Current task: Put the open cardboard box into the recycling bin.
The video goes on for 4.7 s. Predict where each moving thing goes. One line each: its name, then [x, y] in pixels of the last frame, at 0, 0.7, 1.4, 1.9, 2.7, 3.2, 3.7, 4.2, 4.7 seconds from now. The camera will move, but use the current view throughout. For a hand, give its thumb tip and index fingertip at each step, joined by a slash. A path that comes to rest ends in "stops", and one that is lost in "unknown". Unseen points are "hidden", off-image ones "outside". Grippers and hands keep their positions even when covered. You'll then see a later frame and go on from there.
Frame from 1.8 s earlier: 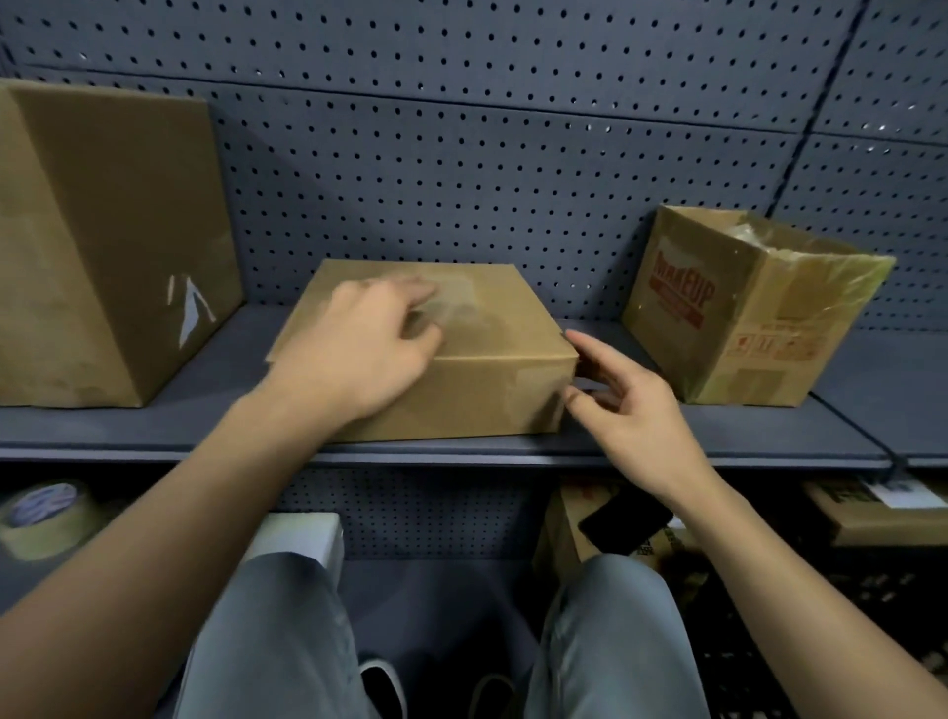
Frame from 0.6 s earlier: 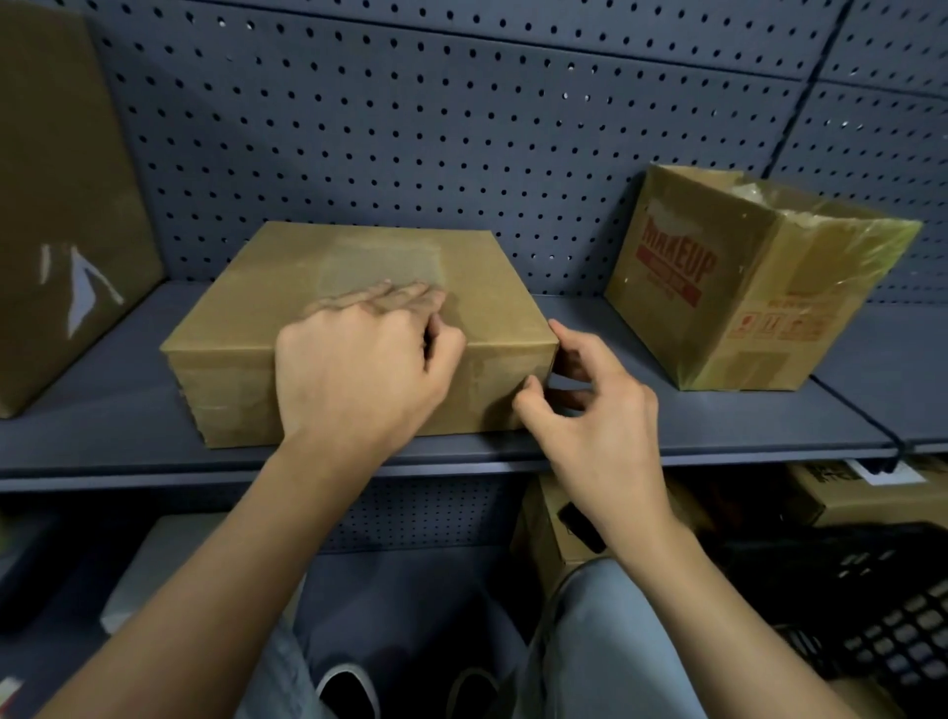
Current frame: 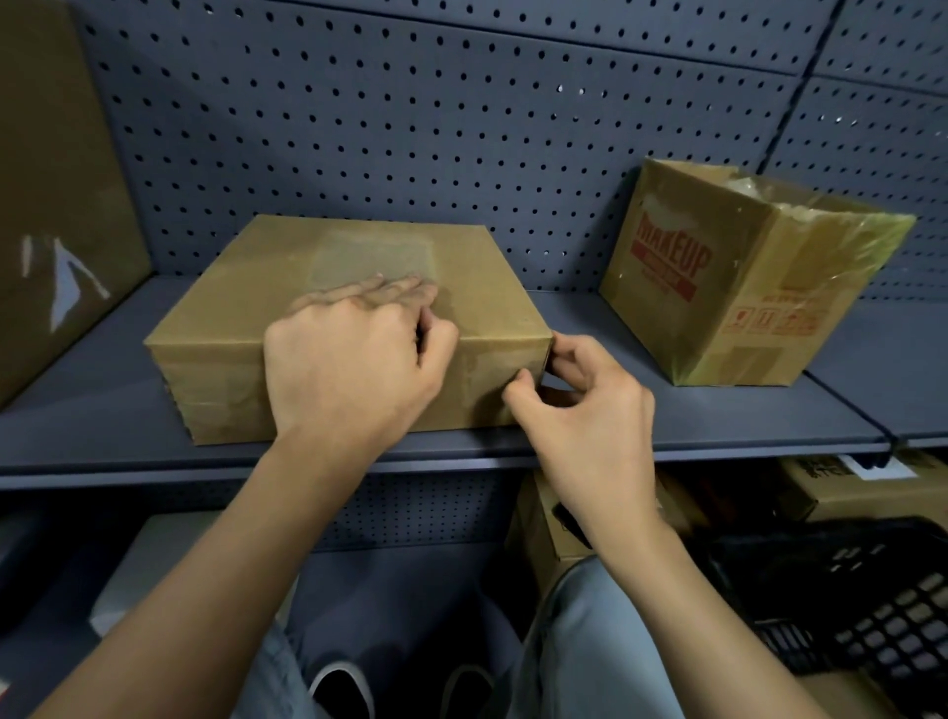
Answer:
flat brown cardboard box: [360, 323] [360, 323] [360, 323] [360, 323] [360, 323] [360, 323] [351, 330] [356, 336] [344, 344]
clear packing tape: hidden hidden hidden [541, 374] [549, 387] [549, 394] [553, 401] [523, 437] [491, 451]
left hand: [418, 307]/[418, 301] [418, 305]/[416, 298] [417, 308]/[417, 304] [416, 307]/[416, 301] [410, 313]/[414, 312] [412, 316]/[416, 313] [401, 311]/[415, 307] [406, 296]/[438, 285] [503, 413]/[430, 301]
right hand: [518, 375]/[523, 344] [513, 369]/[525, 352] [544, 374]/[536, 363] [522, 377]/[530, 392] [553, 395]/[555, 409] [528, 403]/[545, 426] [560, 411]/[576, 412] [531, 432]/[525, 421] [500, 449]/[493, 440]

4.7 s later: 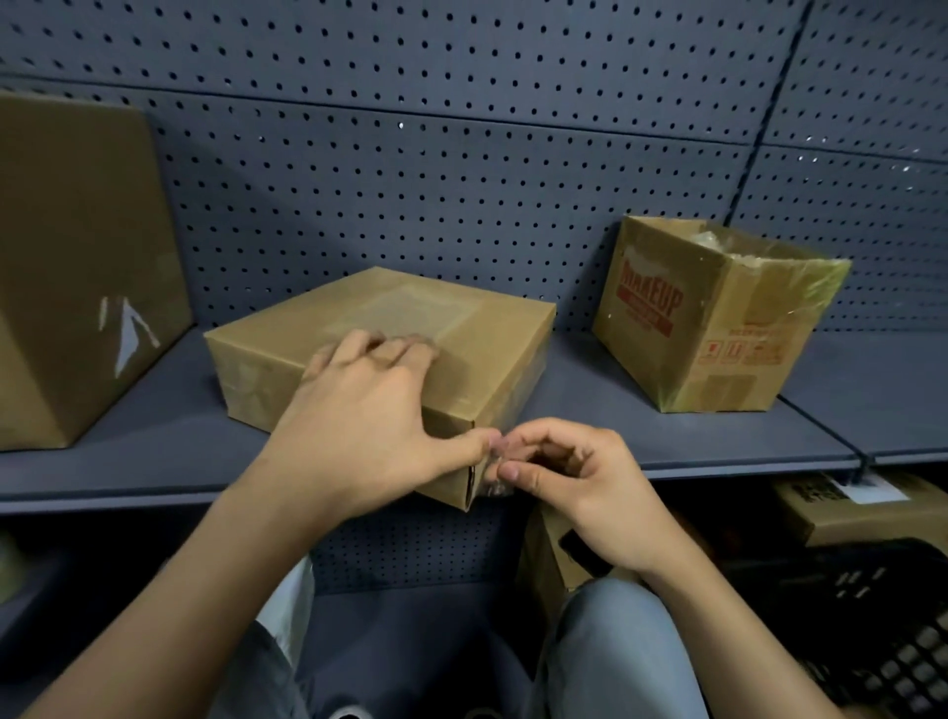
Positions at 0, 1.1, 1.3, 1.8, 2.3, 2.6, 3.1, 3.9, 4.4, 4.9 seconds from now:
flat brown cardboard box: [388, 374] [416, 379] [416, 380] [416, 379] [414, 383] [415, 383] [416, 385] [413, 384] [421, 382] [422, 379]
clear packing tape: [496, 468] [561, 443] [559, 451] [520, 447] [547, 411] [562, 417] [560, 433] [518, 430] [576, 415] [562, 420]
left hand: [505, 431]/[441, 343] [456, 442]/[443, 334] [455, 441]/[442, 333] [446, 445]/[439, 338] [434, 448]/[435, 339] [426, 449]/[432, 340] [427, 452]/[431, 343] [456, 418]/[444, 329] [465, 418]/[454, 325] [456, 402]/[449, 327]
right hand: [504, 467]/[498, 459] [586, 431]/[533, 425] [577, 441]/[528, 440] [516, 456]/[511, 413] [562, 405]/[554, 401] [571, 418]/[551, 398] [545, 453]/[539, 408] [500, 427]/[505, 404] [590, 407]/[583, 392] [604, 410]/[565, 398]

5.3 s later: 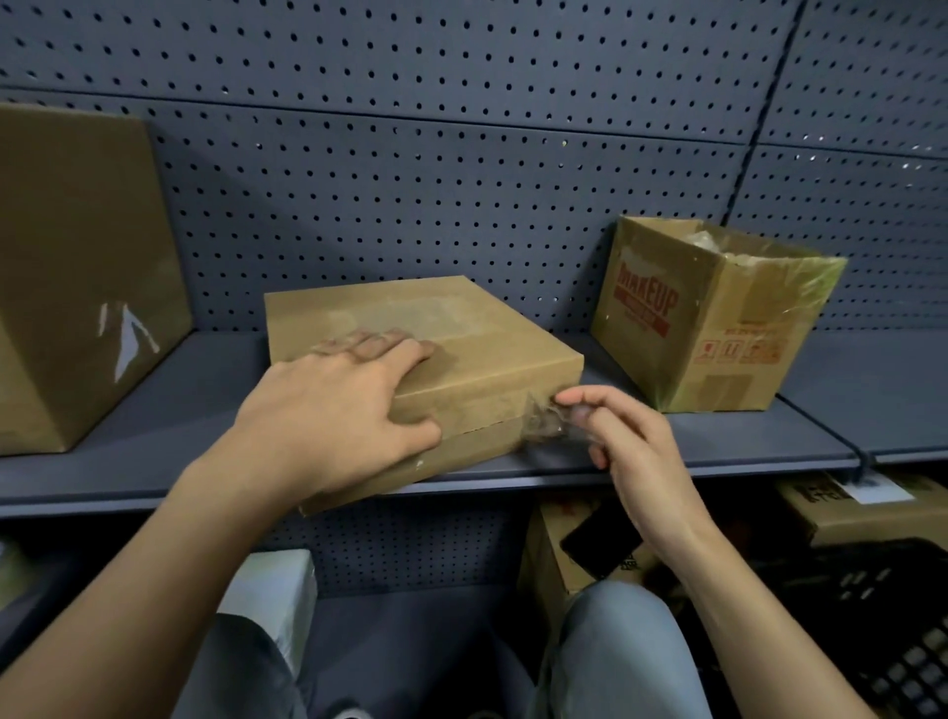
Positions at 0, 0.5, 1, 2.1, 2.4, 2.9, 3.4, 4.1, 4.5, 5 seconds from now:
flat brown cardboard box: [418, 381] [418, 382] [417, 383] [377, 377] [375, 382] [358, 386] [393, 390] [393, 383] [412, 369] [404, 365]
clear packing tape: [557, 421] [541, 429] [599, 412] [571, 433] [566, 446] [633, 396] hidden hidden hidden [560, 413]
left hand: [449, 407]/[444, 325] [433, 425]/[440, 324] [428, 434]/[436, 335] [504, 442]/[495, 326] [496, 460]/[497, 334] [458, 476]/[478, 339] [461, 466]/[481, 349] [466, 441]/[467, 364] [381, 358]/[373, 321] [448, 338]/[432, 307]
right hand: [564, 415]/[550, 407] [551, 406]/[562, 441] [638, 396]/[645, 418] [534, 419]/[544, 406] [559, 408]/[548, 418] [635, 392]/[607, 374] [571, 356]/[547, 362] [538, 304]/[537, 322] [540, 343]/[556, 370] [506, 391]/[542, 333]

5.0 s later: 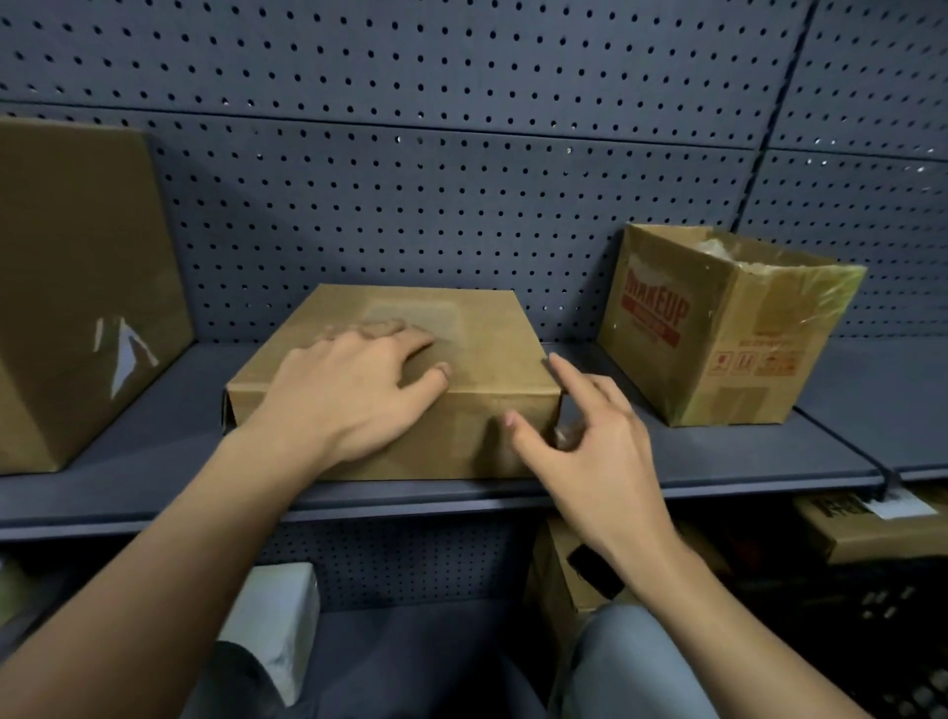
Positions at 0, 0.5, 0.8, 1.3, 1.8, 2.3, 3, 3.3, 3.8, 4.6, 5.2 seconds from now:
clear packing tape: [567, 431] [542, 436] [540, 437] [531, 444] [529, 445] [526, 455] [520, 453] [524, 459] [553, 461] [553, 450] [577, 455]
right hand: [510, 410]/[548, 347] [485, 419]/[537, 356] [476, 421]/[534, 360] [507, 430]/[535, 368] [477, 419]/[529, 365] [458, 431]/[493, 432] [483, 429]/[488, 429] [496, 431]/[493, 442] [534, 443]/[530, 458] [509, 432]/[518, 449] [591, 424]/[600, 443]

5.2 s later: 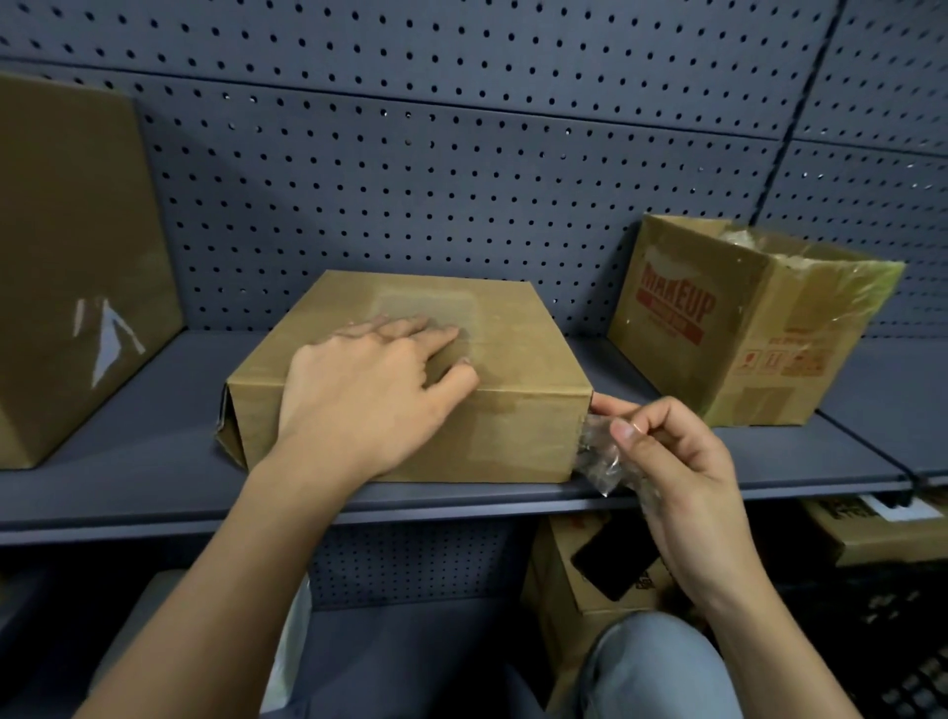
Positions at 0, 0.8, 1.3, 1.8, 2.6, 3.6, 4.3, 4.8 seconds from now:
flat brown cardboard box: [415, 375] [411, 380] [387, 389] [392, 389] [374, 395] [429, 390] [422, 379] [422, 376]
clear packing tape: [607, 457] [631, 459] [588, 465] [581, 439] [559, 407] [546, 455] [556, 451] [580, 426]
left hand: [472, 343]/[465, 301] [463, 349]/[460, 309] [551, 397]/[496, 329] [573, 445]/[508, 347] [429, 498]/[461, 363] [342, 433]/[400, 343] [424, 363]/[412, 331] [421, 355]/[416, 312]
right hand: [624, 424]/[631, 444] [638, 405]/[651, 417] [561, 397]/[551, 410] [557, 389]/[549, 394] [564, 353]/[568, 328] [560, 392]/[602, 346] [479, 461]/[620, 349] [610, 413]/[597, 384]

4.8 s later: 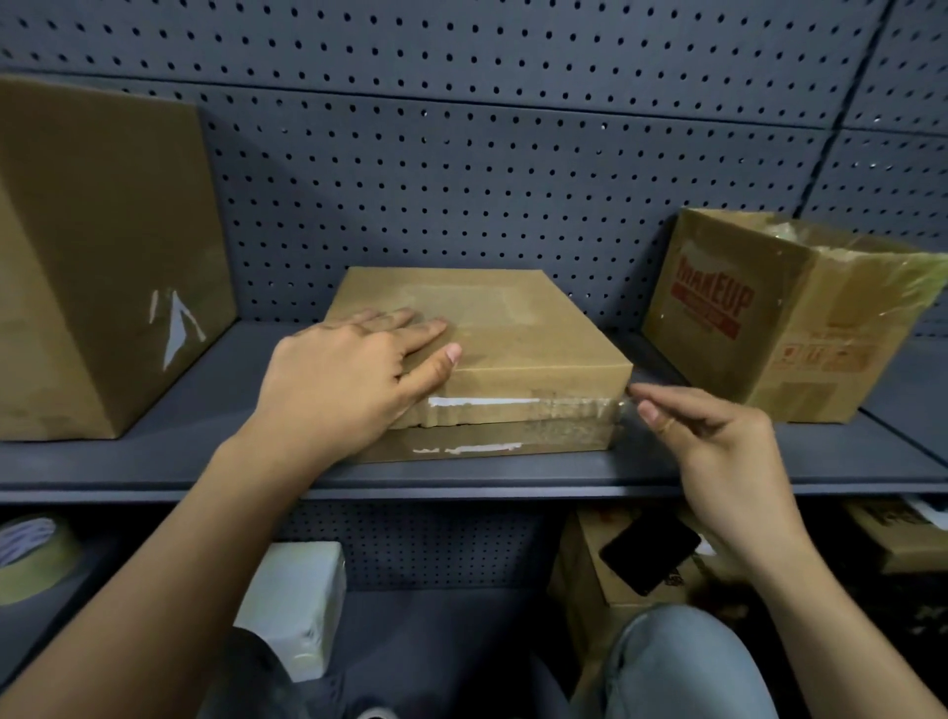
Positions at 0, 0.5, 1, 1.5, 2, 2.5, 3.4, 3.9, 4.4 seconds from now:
flat brown cardboard box: [459, 363] [462, 362] [458, 363] [453, 369] [447, 371] [445, 369] stops
clear packing tape: [610, 415] [594, 431] [584, 434] [561, 451] [667, 467] [663, 429] [633, 420] [669, 418] [648, 423]
left hand: [460, 342]/[453, 303] [495, 325]/[452, 325] [494, 328]/[452, 329] [479, 325]/[439, 326] [463, 330]/[423, 329] [461, 332]/[424, 331] [551, 339]/[530, 314] [545, 338]/[527, 300] [549, 339]/[530, 302]
right hand: [641, 403]/[628, 374] [631, 401]/[614, 398] [525, 438]/[584, 450] [568, 444]/[559, 446] [685, 422]/[682, 446] [596, 416]/[648, 412] [577, 433]/[574, 347] [604, 426]/[607, 404] [621, 395]/[623, 415]

